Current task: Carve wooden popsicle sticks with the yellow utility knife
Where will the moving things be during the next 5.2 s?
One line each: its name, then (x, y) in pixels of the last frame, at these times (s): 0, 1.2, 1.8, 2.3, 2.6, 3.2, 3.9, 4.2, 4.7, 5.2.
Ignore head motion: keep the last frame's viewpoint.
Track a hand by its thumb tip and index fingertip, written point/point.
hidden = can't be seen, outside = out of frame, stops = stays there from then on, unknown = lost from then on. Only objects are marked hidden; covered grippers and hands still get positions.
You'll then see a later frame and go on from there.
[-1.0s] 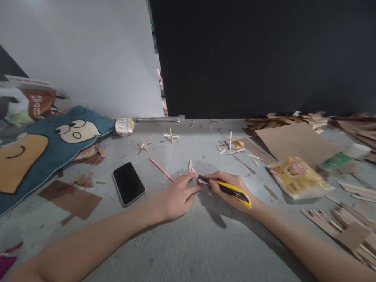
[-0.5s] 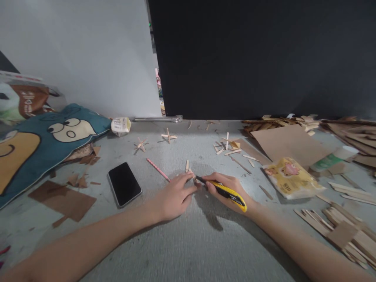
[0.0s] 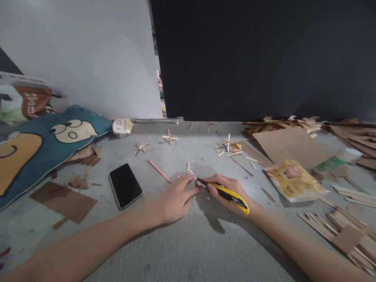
yellow and black utility knife: (225, 193) (223, 183) (224, 177) (225, 175) (226, 182) (223, 192) (225, 176) (226, 175) stops
right hand: (209, 185)/(203, 184) (208, 175)/(206, 181) (211, 172)/(209, 174) (211, 169)/(208, 173) (210, 173)/(208, 178) (207, 183)/(202, 185) (209, 172)/(209, 175) (210, 172)/(210, 173) (210, 171)/(209, 173) (214, 166)/(213, 170)

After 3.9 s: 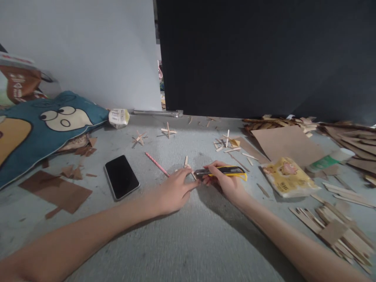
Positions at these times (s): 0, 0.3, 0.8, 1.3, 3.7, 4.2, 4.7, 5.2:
yellow and black utility knife: (222, 172) (222, 170) (222, 169) (225, 169) hidden hidden (239, 184) (212, 182)
left hand: (189, 189)/(201, 184) (189, 189)/(201, 184) (189, 189)/(202, 184) (188, 187)/(200, 186) (181, 179)/(182, 182) (182, 178)/(182, 180) (180, 181)/(180, 182) (177, 181)/(177, 182)

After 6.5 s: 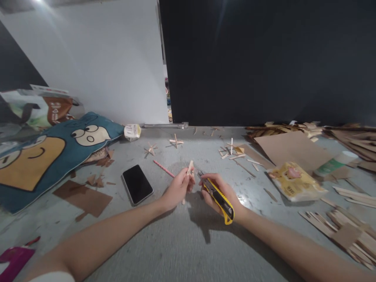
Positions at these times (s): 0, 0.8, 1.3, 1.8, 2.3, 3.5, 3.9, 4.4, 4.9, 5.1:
yellow and black utility knife: (217, 197) (213, 203) (213, 203) (211, 202) (212, 204) (210, 205) (215, 201) (215, 198) stops
left hand: (194, 172)/(196, 173) (197, 176)/(193, 174) (196, 176)/(195, 173) (195, 178)/(197, 173) (197, 184)/(196, 177) stops
right hand: (203, 191)/(202, 180) (201, 195)/(197, 187) (201, 194)/(197, 187) (199, 193)/(194, 194) (198, 191)/(195, 196) (196, 191)/(193, 196) (199, 189)/(196, 194) (198, 188)/(197, 192) stops

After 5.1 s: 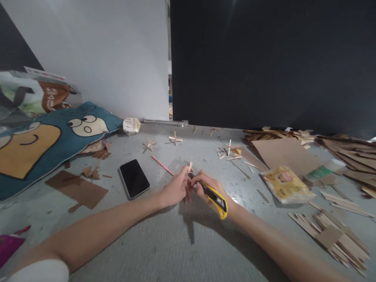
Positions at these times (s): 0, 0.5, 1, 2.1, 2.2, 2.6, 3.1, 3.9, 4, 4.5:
yellow and black utility knife: (212, 194) (213, 199) (210, 203) (210, 200) (210, 200) (217, 196) (219, 193) (212, 202) (223, 202) (211, 178)
wooden popsicle stick: (190, 169) (190, 169) (189, 170) (193, 167) (194, 167) (196, 170) (198, 171) (200, 176) (194, 175) (199, 176)
left hand: (194, 183)/(195, 176) (195, 175)/(196, 174) (192, 171)/(194, 177) (192, 170)/(190, 182) (192, 170)/(190, 183) (193, 174)/(192, 186) (193, 175)/(194, 186) (196, 179)/(196, 191) (194, 176)/(193, 187) (197, 176)/(194, 187)
right hand: (195, 183)/(193, 189) (198, 185)/(193, 187) (196, 189)/(190, 190) (195, 189)/(191, 181) (197, 188)/(192, 183) (201, 181)/(197, 182) (202, 178)/(199, 183) (203, 187)/(200, 191) (208, 187)/(207, 194) (208, 172)/(202, 171)

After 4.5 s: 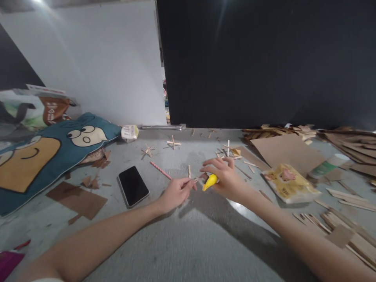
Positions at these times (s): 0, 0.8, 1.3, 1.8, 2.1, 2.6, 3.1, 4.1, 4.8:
yellow and black utility knife: (211, 181) (233, 198) (216, 205) (213, 203) (212, 204) (211, 208) (215, 208) (217, 203) (217, 202)
wooden popsicle stick: (198, 179) (183, 173) (187, 174) (188, 174) (188, 174) (190, 175) (191, 177) (189, 180) (189, 176)
left hand: (196, 180)/(194, 192) (192, 172)/(191, 180) (195, 179)/(193, 175) (195, 182)/(195, 177) (194, 183)/(195, 177) (194, 183)/(197, 182) (197, 184)/(196, 185) (192, 174)/(192, 183) (190, 173)/(189, 187)
right hand: (208, 175)/(201, 175) (216, 188)/(205, 182) (203, 193)/(194, 185) (202, 194)/(193, 185) (202, 193)/(195, 186) (200, 195)/(195, 191) (200, 193)/(196, 189) (200, 189)/(198, 185) (201, 188)/(196, 184)

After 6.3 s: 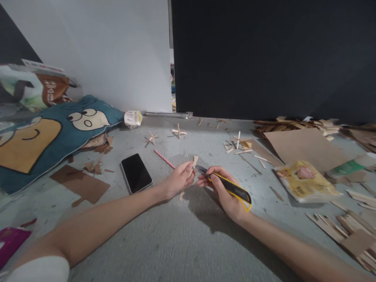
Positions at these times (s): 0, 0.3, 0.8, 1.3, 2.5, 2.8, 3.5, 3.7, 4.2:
yellow and black utility knife: (228, 186) (228, 184) (229, 182) (229, 181) (248, 191) (235, 186) (230, 179) (230, 177) (221, 196)
wooden popsicle stick: (194, 164) (194, 163) (195, 164) (195, 164) (196, 167) (198, 169) (202, 176) (202, 177) (196, 163)
left hand: (197, 162)/(192, 174) (197, 162)/(192, 174) (198, 162)/(191, 173) (198, 162)/(191, 173) (197, 165)/(195, 177) (199, 169)/(202, 173) (201, 174)/(205, 178) (204, 179)/(205, 184) (202, 170)/(198, 169)
right hand: (211, 173)/(207, 174) (211, 172)/(208, 173) (212, 170)/(208, 172) (212, 169)/(208, 172) (229, 171)/(220, 180) (221, 171)/(216, 167) (210, 171)/(211, 169) (213, 169)/(215, 166) (208, 186)/(198, 178)

